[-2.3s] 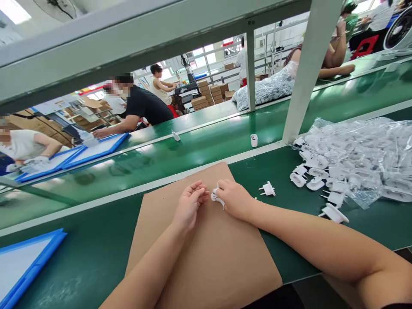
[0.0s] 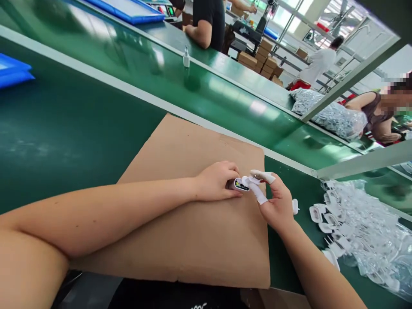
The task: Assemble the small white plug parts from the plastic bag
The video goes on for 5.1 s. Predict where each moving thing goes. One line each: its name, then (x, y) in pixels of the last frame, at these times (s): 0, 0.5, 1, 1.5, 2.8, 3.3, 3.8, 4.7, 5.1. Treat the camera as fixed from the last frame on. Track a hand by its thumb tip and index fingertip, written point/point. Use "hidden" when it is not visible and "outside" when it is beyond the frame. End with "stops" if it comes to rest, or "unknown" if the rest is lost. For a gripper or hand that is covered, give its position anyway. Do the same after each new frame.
white charger housing: (239, 185) (234, 183) (232, 184) (232, 184) (272, 165) (256, 140) (245, 122) (245, 122) hidden
white two-pin plug cap: (248, 181) (240, 181) (238, 183) (238, 183) (245, 146) (246, 130) (246, 114) hidden hidden
left hand: (242, 195)/(240, 187) (241, 194)/(239, 186) (240, 194)/(238, 188) (240, 195)/(238, 187) (254, 159)/(242, 154) unknown
right hand: (253, 184)/(252, 173) (247, 184)/(245, 174) (247, 186)/(242, 176) (250, 186)/(242, 177) (239, 186)/(248, 173) (227, 189)/(233, 175) (229, 191)/(234, 180) (227, 193)/(236, 190) (227, 193)/(235, 188)

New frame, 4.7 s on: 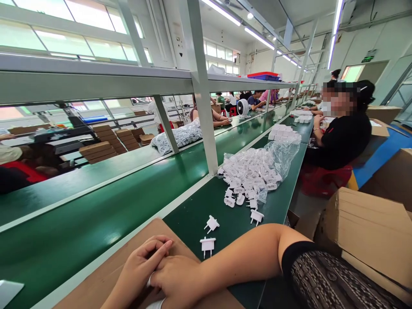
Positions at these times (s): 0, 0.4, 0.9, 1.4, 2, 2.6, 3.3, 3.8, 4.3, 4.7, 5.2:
left hand: (170, 243)/(165, 258) (171, 242)/(163, 260) (170, 241)/(164, 258) (169, 241)/(162, 259) (169, 241)/(161, 260) (169, 241)/(161, 260) (170, 240)/(162, 258) (169, 240)/(169, 254) (170, 240)/(168, 254) (169, 240)/(166, 258) (169, 240)/(157, 262)

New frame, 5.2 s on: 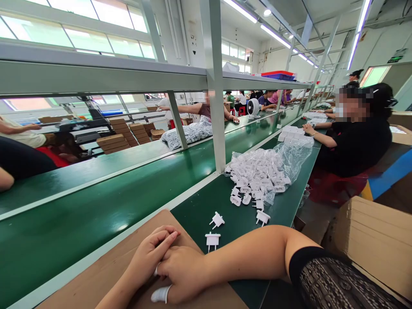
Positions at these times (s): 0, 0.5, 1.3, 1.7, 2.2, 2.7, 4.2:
left hand: (176, 232)/(164, 252) (176, 231)/(165, 251) (176, 231)/(167, 250) (176, 232)/(169, 251) (177, 231)/(176, 244) (178, 231)/(175, 245) (174, 230)/(164, 247)
right hand: (150, 306)/(162, 281) (150, 305)/(162, 281) (150, 304)/(161, 281) (150, 305)/(162, 282) (149, 305)/(162, 282) (151, 304)/(163, 283) (158, 292)/(164, 281)

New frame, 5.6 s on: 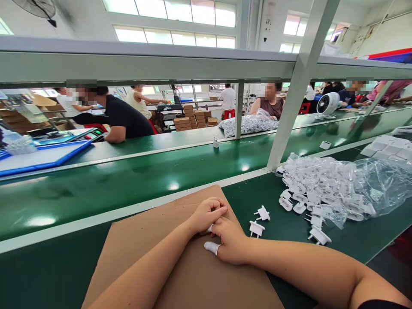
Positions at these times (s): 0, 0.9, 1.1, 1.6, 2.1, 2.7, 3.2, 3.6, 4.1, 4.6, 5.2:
right hand: (207, 247)/(213, 242) (209, 238)/(209, 237) (208, 242)/(211, 239) stops

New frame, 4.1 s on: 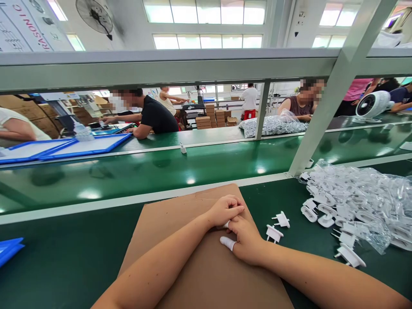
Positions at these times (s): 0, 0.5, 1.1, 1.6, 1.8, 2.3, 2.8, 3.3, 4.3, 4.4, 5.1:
white charger housing: (337, 157) (337, 157) (337, 157) (337, 157) (337, 157) (337, 157) (337, 157) (337, 157) (248, 202) (239, 220) (215, 227)
white two-pin plug cap: (274, 233) (274, 233) (274, 233) (274, 233) (274, 233) (274, 233) (273, 233) (246, 214) (252, 208) (251, 207) (226, 221)
left hand: (245, 207)/(231, 214) (245, 208)/(231, 214) (244, 207)/(231, 214) (245, 207)/(232, 214) (244, 207)/(231, 214) (245, 208)/(234, 215) (244, 204)/(239, 216) (234, 193)/(234, 199) (231, 197)/(230, 190) (231, 215)/(231, 206) (234, 231)/(230, 225)
right hand: (224, 240)/(228, 237) (224, 240)/(228, 237) (224, 240)/(228, 237) (224, 240)/(227, 237) (224, 240)/(227, 237) (224, 239)/(225, 236) (276, 229)/(259, 216) (250, 217)/(238, 209) (247, 210)/(245, 204) (247, 207)/(247, 201) (234, 222)/(229, 212)

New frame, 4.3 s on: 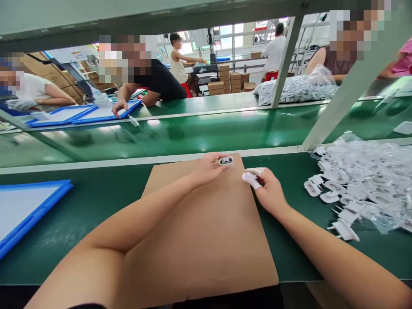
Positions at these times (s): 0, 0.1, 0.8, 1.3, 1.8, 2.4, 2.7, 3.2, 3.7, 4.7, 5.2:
white charger housing: (225, 160) (211, 177) (202, 188) (199, 189) (200, 187) (203, 188) (200, 188) (194, 189) (188, 183) (193, 189) (192, 190)
white two-pin plug cap: (248, 177) (247, 175) (219, 185) (214, 186) (215, 186) (215, 186) (218, 186) (222, 185) (219, 182) (213, 192) (212, 191)
left hand: (230, 165)/(230, 158) (227, 181)/(229, 173) (228, 194)/(226, 189) (226, 194)/(225, 189) (226, 194)/(224, 190) (226, 195)/(224, 190) (227, 195)/(225, 190) (228, 195)/(225, 191) (218, 191)/(224, 183) (208, 195)/(216, 190) (205, 189)/(219, 192)
right hand: (243, 178)/(243, 173) (243, 175)/(245, 170) (228, 187)/(225, 178) (222, 185)/(219, 180) (223, 185)/(221, 180) (224, 185)/(220, 180) (227, 185)/(222, 181) (227, 187)/(224, 183) (222, 190)/(220, 177) (220, 199)/(213, 185) (217, 201)/(214, 187)

